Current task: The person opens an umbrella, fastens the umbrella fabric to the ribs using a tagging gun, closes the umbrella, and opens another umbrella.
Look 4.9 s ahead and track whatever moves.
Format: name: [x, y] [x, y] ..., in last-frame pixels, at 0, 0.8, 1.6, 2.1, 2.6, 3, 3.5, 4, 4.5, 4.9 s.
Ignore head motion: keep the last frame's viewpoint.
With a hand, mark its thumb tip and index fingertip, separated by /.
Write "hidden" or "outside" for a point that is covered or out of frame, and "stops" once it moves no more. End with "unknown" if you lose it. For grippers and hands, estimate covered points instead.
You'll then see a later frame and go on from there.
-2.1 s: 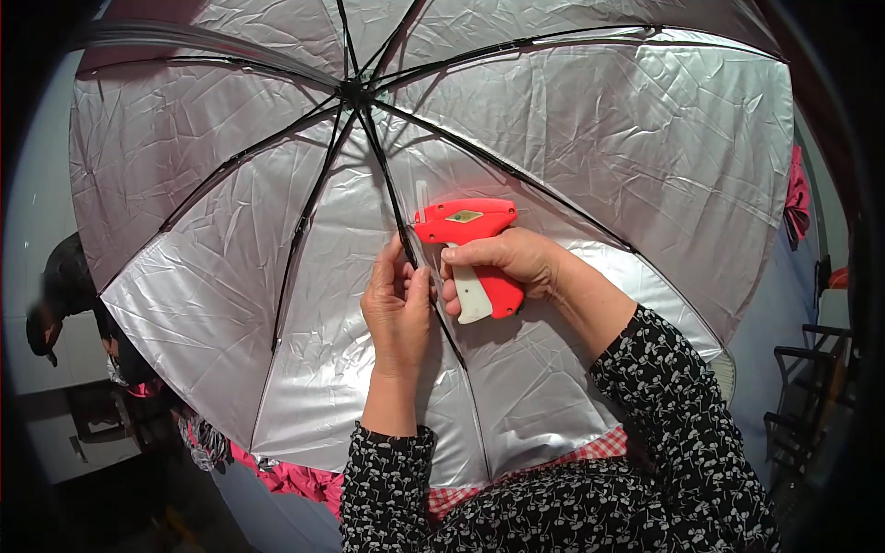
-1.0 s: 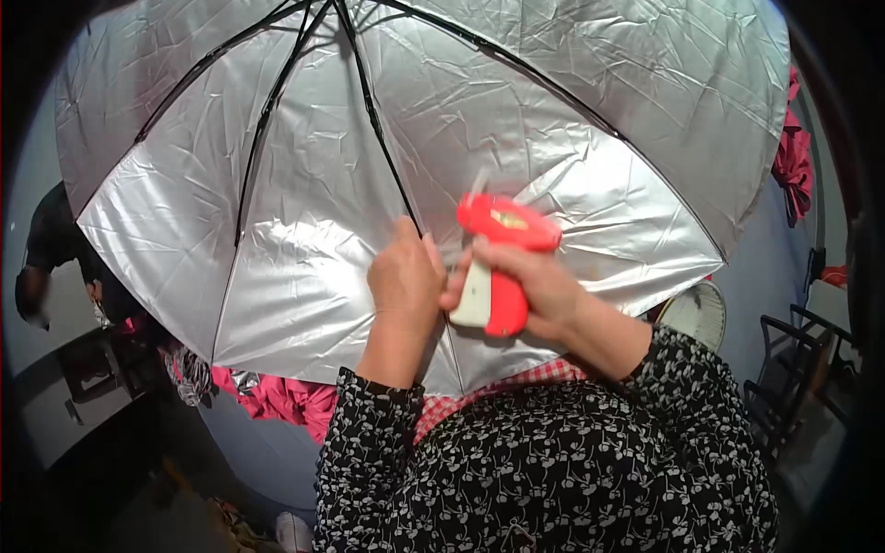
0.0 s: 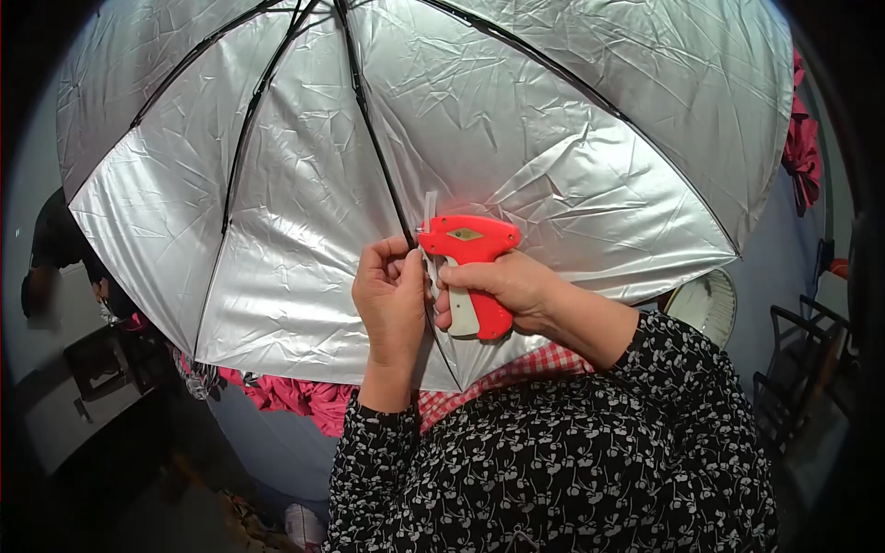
red tagging gun: [473, 260] [469, 255] [486, 149] [471, 112] [471, 113] [476, 106] [470, 104] [535, 193] [506, 261] [505, 260]
pink umbrella with silver lining: [401, 138] [405, 112] [413, 51] [398, 51] [401, 52] [406, 50] [409, 53] [427, 121] [437, 144] [439, 153]
left hand: [417, 251]/[411, 246] [419, 252]/[412, 244] [432, 137]/[411, 108] [423, 140]/[402, 105] [424, 142]/[405, 107] [429, 141]/[410, 103] [431, 140]/[413, 102] [453, 219]/[436, 212] [453, 251]/[446, 247] [448, 254]/[442, 249]
right hand: [446, 271]/[441, 278] [438, 277]/[439, 286] [453, 155]/[448, 166] [442, 119]/[438, 134] [447, 121]/[441, 133] [454, 114]/[444, 129] [441, 110]/[440, 131] [513, 195]/[499, 212] [483, 268]/[476, 273] [483, 268]/[475, 268]

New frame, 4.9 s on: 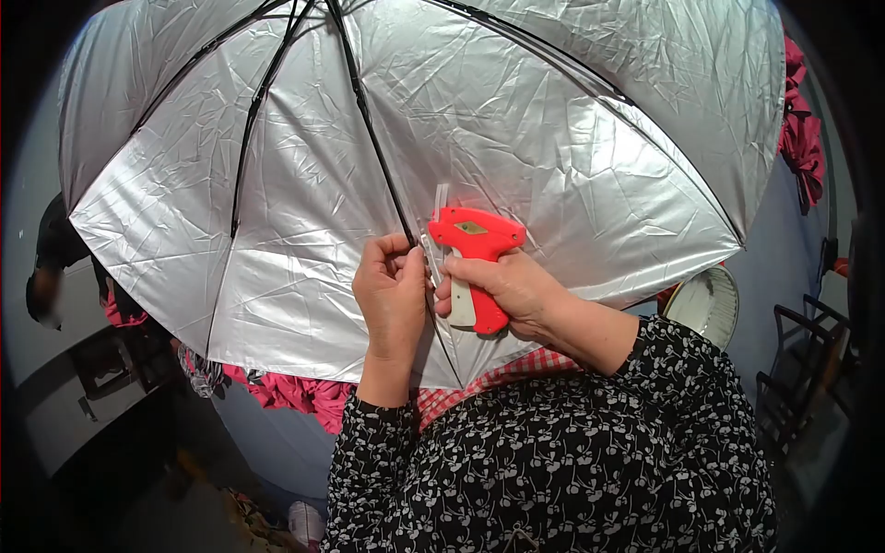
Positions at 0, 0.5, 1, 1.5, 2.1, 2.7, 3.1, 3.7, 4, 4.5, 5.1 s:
red tagging gun: [477, 254] [473, 261] [473, 261] [468, 257] [511, 226] [452, 114] [454, 121] [459, 115] [457, 113] [466, 113] [506, 269]
pink umbrella with silver lining: [401, 138] [399, 143] [402, 141] [412, 102] [398, 82] [388, 62] [388, 62] [390, 65] [389, 65] [390, 73] [428, 149]
left hand: [416, 250]/[410, 244] [416, 251]/[411, 243] [415, 252]/[410, 245] [418, 253]/[413, 244] [420, 153]/[380, 129] [414, 152]/[394, 120] [414, 157]/[390, 120] [415, 155]/[392, 117] [417, 153]/[395, 116] [419, 170]/[406, 148] [450, 253]/[444, 252]
right hand: [450, 264]/[444, 264] [445, 274]/[438, 271] [451, 274]/[444, 285] [440, 274]/[438, 279] [495, 236]/[490, 239] [422, 123]/[423, 124] [425, 135]/[422, 138] [434, 127]/[432, 142] [433, 125]/[433, 143] [444, 124]/[447, 141] [483, 280]/[478, 285]

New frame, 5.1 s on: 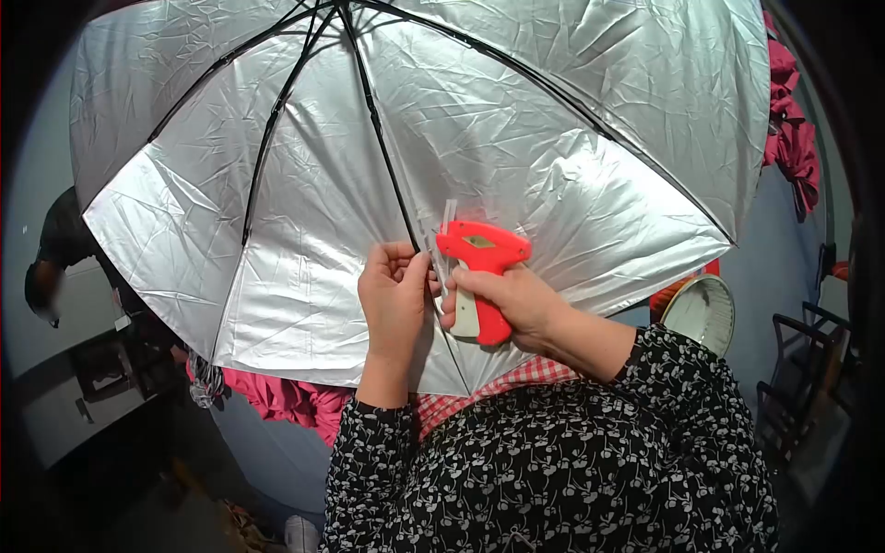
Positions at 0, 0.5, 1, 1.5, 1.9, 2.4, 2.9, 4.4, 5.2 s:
red tagging gun: [484, 267] [478, 269] [478, 265] [508, 263] [516, 251] [462, 142] [466, 151] [517, 293] [514, 290]
pink umbrella with silver lining: [401, 138] [408, 148] [407, 147] [427, 111] [409, 109] [408, 87] [404, 93] [444, 184] [449, 193]
left hand: [423, 251]/[417, 250] [422, 255]/[417, 253] [421, 256]/[418, 252] [386, 271]/[368, 253] [419, 183]/[387, 162] [427, 171]/[412, 148] [427, 173]/[412, 146] [463, 278]/[455, 277] [460, 283]/[457, 278]
right hand: [457, 278]/[452, 286] [454, 277]/[450, 290] [455, 274]/[448, 292] [487, 275]/[482, 277] [494, 266]/[491, 277] [436, 151]/[435, 150] [440, 162]/[437, 161] [497, 301]/[491, 305] [500, 299]/[491, 309]

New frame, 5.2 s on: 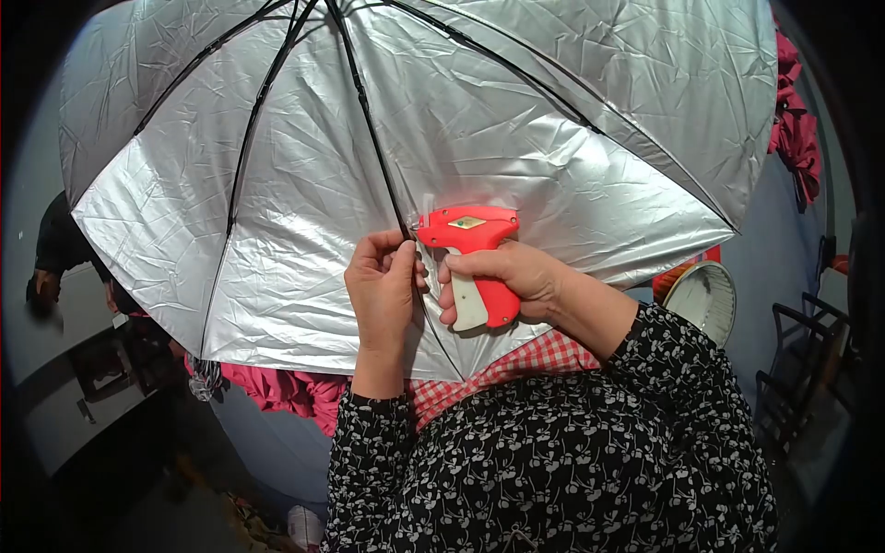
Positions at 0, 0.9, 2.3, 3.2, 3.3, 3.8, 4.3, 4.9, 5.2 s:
red tagging gun: [473, 250] [550, 224] [426, 105] [423, 103] [422, 103] [476, 287] [464, 267] [457, 266] [453, 264]
pink umbrella with silver lining: [398, 138] [388, 82] [359, 51] [365, 44] [364, 39] [395, 136] [400, 148] [402, 152] [412, 110]
left hand: [411, 242]/[408, 237] [294, 253]/[263, 228] [375, 126]/[358, 97] [378, 121]/[365, 91] [379, 118]/[367, 91] [403, 236]/[390, 232] [411, 253]/[408, 249] [410, 253]/[408, 252] [406, 262]/[403, 254]
right hand: [453, 261]/[445, 274] [510, 253]/[501, 252] [392, 102]/[388, 119] [388, 103]/[388, 123] [388, 106]/[394, 124] [452, 286]/[446, 291] [439, 276]/[435, 284] [433, 273]/[426, 286] [431, 278]/[431, 288]

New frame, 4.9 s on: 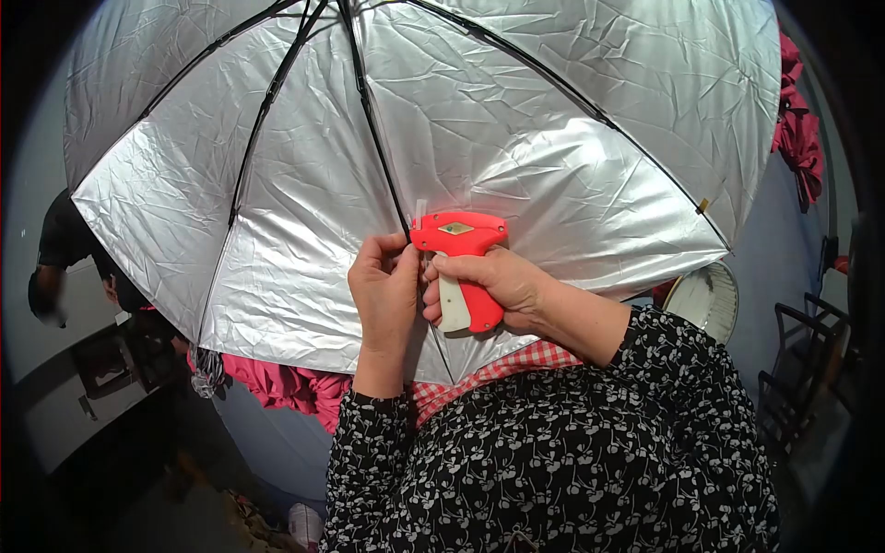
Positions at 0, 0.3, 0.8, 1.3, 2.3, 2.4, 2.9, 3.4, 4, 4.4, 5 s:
red tagging gun: [463, 256] [461, 253] [552, 240] [569, 109] [680, 306] stops
pink umbrella with silver lining: [404, 138] [413, 96] [437, 74] [436, 54] outside [365, 2] [276, 111] hidden hidden hidden hidden
left hand: [414, 242]/[411, 242] [410, 252]/[406, 244] [441, 160]/[400, 129] [440, 139]/[419, 115] [548, 301]/[523, 239] [547, 303]/[521, 239] [558, 301]/[549, 255] [710, 527]/[714, 507] [689, 412]/[690, 392] [695, 435]/[697, 411] [700, 359]/[697, 344]
right hand: [437, 262]/[431, 275] [435, 267]/[436, 278] [533, 243]/[525, 260] [556, 113]/[537, 113] [732, 254]/[736, 248] [763, 189]/[755, 181] unknown

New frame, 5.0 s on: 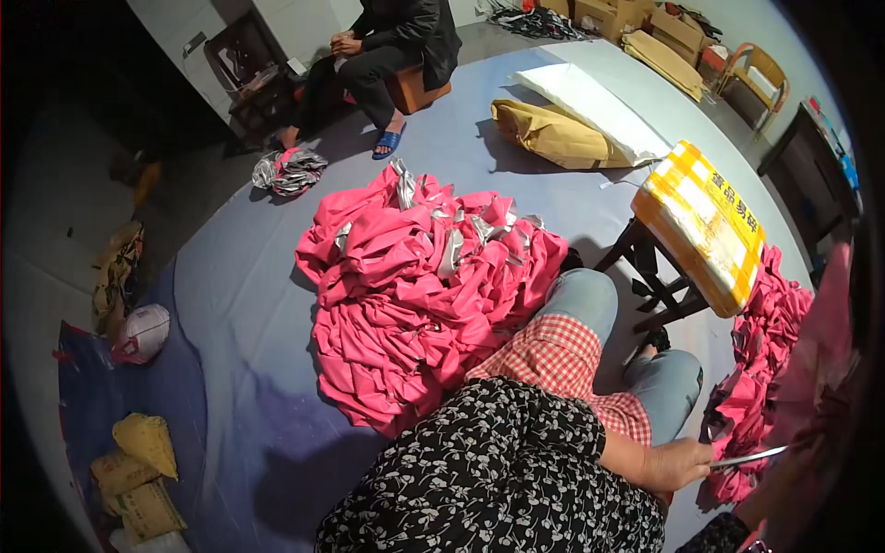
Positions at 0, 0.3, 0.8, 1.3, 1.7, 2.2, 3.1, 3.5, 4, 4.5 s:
pink umbrella with silver lining: [819, 373] [811, 378] [803, 331] [776, 455] [724, 406] [708, 410] hidden hidden hidden hidden
pink umbrella with silver lining: hidden hidden hidden hidden hidden hidden [388, 240] [393, 219] [433, 299] [603, 397]
left hand: [702, 471]/[701, 466] [699, 437]/[698, 430] [705, 377]/[704, 368] [693, 395]/[718, 387] [632, 305]/[634, 288] [627, 294]/[631, 276] [396, 267]/[384, 251] [357, 178]/[356, 181] [197, 31]/[215, 78] [528, 237]/[549, 277]
right hand: [809, 451]/[812, 441] [804, 420]/[806, 404] [715, 470]/[711, 458] [793, 483]/[796, 467] [726, 420]/[726, 422] [722, 440]/[720, 439] [698, 403]/[690, 390] [656, 394]/[650, 385] [694, 367]/[690, 332] [678, 388]/[679, 379]

